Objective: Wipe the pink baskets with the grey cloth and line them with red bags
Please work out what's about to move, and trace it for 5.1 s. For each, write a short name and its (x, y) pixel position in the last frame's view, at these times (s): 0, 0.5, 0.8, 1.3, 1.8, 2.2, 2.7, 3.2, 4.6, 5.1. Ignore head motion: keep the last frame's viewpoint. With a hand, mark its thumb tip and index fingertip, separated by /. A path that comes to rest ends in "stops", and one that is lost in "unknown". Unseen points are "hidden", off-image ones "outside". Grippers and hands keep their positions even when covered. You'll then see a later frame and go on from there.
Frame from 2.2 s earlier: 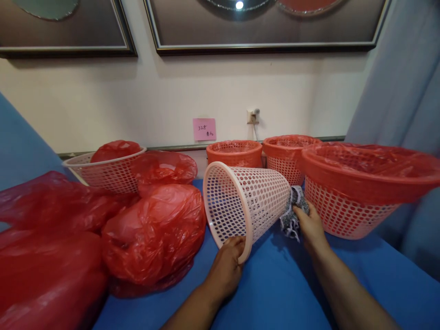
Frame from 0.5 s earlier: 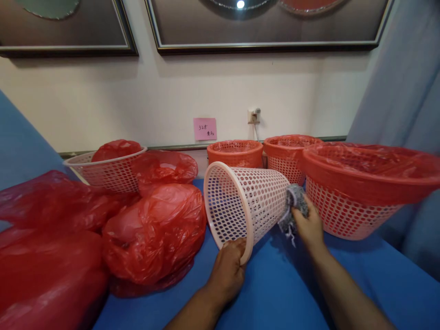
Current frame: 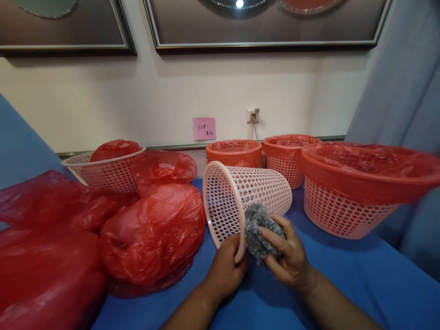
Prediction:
grey speckled cloth: (261, 231) (252, 245) (299, 209) (261, 229) (292, 207) (275, 212) (270, 228) (252, 242) (243, 218) (262, 192)
right hand: (269, 249)/(261, 231) (268, 254)/(258, 243) (298, 204)/(302, 194) (270, 250)/(259, 234) (291, 207)/(297, 195) (280, 227)/(278, 210) (275, 243)/(271, 224) (260, 258)/(250, 246) (252, 236)/(240, 219) (265, 206)/(259, 183)

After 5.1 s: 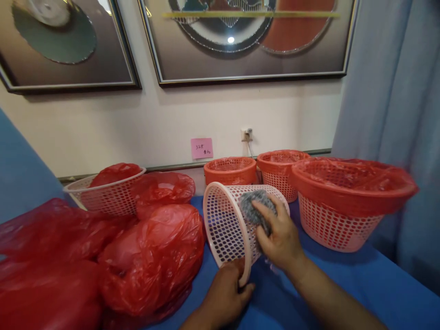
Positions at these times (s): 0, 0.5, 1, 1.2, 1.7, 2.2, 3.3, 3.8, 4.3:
grey speckled cloth: (258, 210) (280, 214) (249, 251) (279, 216) (247, 251) (273, 220) (271, 224) (252, 267) (283, 218)
left hand: (255, 281)/(259, 262) (243, 270)/(247, 252) (250, 280)/(255, 263) (246, 268)/(257, 257) (248, 279)/(248, 259) (241, 273)/(249, 254) (248, 283)/(258, 270) (253, 286)/(260, 271) (240, 273)/(252, 270)
right hand: (262, 224)/(254, 202) (280, 219)/(281, 202) (259, 273)/(248, 257) (282, 221)/(280, 204) (259, 272)/(244, 257) (277, 230)/(274, 212) (273, 235)/(273, 216) (264, 280)/(248, 274) (281, 222)/(285, 206)

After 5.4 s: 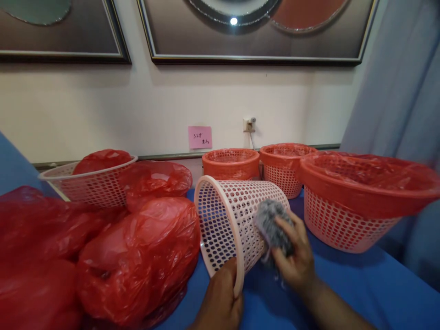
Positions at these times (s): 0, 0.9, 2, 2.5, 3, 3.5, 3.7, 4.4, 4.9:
grey speckled cloth: (274, 225) (261, 256) (279, 221) (268, 247) (286, 219) (268, 252) (273, 229) (263, 254) (300, 212)
left hand: (239, 296)/(253, 257) (254, 293)/(256, 253) (245, 291)/(263, 259) (251, 299)/(264, 267) (244, 281)/(254, 257) (251, 302)/(267, 267) (247, 294)/(266, 263) (254, 297)/(256, 254) (252, 284)/(264, 261)
right hand: (277, 245)/(276, 223) (272, 285)/(260, 266) (283, 234)/(283, 212) (278, 265)/(273, 243) (288, 227)/(289, 208) (275, 273)/(269, 253) (281, 245)/(279, 222) (281, 278)/(265, 266) (297, 212)/(302, 199)

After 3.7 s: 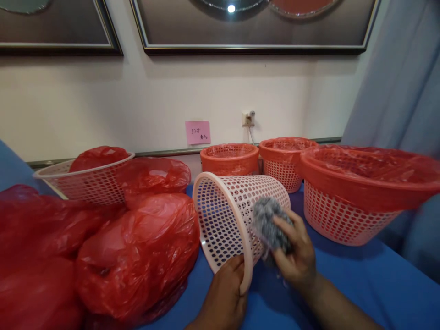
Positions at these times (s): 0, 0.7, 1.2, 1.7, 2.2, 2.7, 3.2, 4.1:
grey speckled cloth: (272, 225) (261, 250) (299, 207) (265, 229) (276, 224) (259, 257) (295, 209) (286, 216)
left hand: (246, 288)/(264, 258) (253, 291)/(254, 249) (250, 279)/(262, 256) (248, 278)/(263, 254) (248, 287)/(268, 270) (246, 288)/(253, 261) (250, 290)/(261, 275) (244, 286)/(258, 263)
right hand: (280, 240)/(277, 218) (279, 273)/(263, 262) (295, 207)/(301, 194) (276, 246)/(270, 226) (281, 243)/(278, 222) (274, 282)/(260, 260) (292, 208)/(297, 194) (289, 236)/(289, 216)

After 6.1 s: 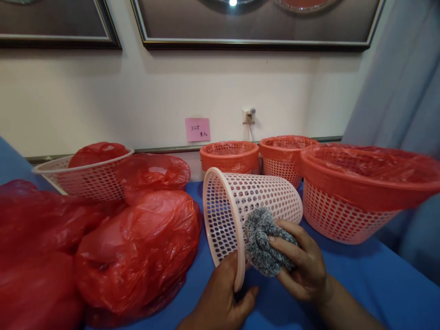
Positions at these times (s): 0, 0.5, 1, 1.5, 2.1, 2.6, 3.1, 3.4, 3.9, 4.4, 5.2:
pale pink perforated basket: (247, 214) (244, 219) (243, 214) (242, 217) (245, 214) (244, 218) (245, 217) (243, 220) (235, 219) (241, 223) (243, 218)
grey speckled cloth: (267, 240) (299, 206) (267, 242) (293, 210) (273, 224) (274, 232) (268, 243) (295, 209) (260, 250) (295, 209) (297, 208)
left hand: (257, 289)/(260, 244) (250, 281)/(265, 264) (249, 280)/(260, 247) (245, 273)/(258, 255) (242, 276)/(261, 251) (262, 301)/(264, 257) (260, 283)/(268, 258) (255, 278)/(265, 259) (252, 286)/(258, 249) (254, 292)/(267, 271) (246, 281)/(259, 259)
right hand: (283, 260)/(271, 242) (297, 208)/(301, 192) (279, 265)/(268, 246) (293, 215)/(296, 196) (281, 242)/(279, 220) (284, 250)/(279, 228) (280, 259)/(272, 240) (294, 211)/(299, 193) (275, 269)/(263, 250) (293, 212)/(299, 195) (294, 211)/(300, 194)

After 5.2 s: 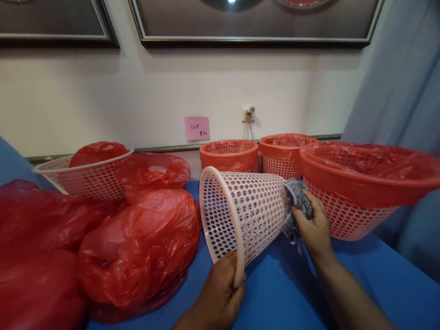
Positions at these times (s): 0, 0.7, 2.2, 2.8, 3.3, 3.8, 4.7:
pale pink perforated basket: (242, 216) hidden (241, 220) (240, 222) (238, 215) (240, 219) (246, 208)
grey speckled cloth: (296, 205) (293, 207) (271, 239) (296, 205) (265, 244) (297, 204) (258, 254)
right hand: (292, 208)/(299, 192) (292, 207)/(295, 192) (285, 261)/(275, 242) (294, 203)/(298, 191) (281, 263)/(267, 244) (295, 203)/(299, 191) (275, 271)/(260, 248)

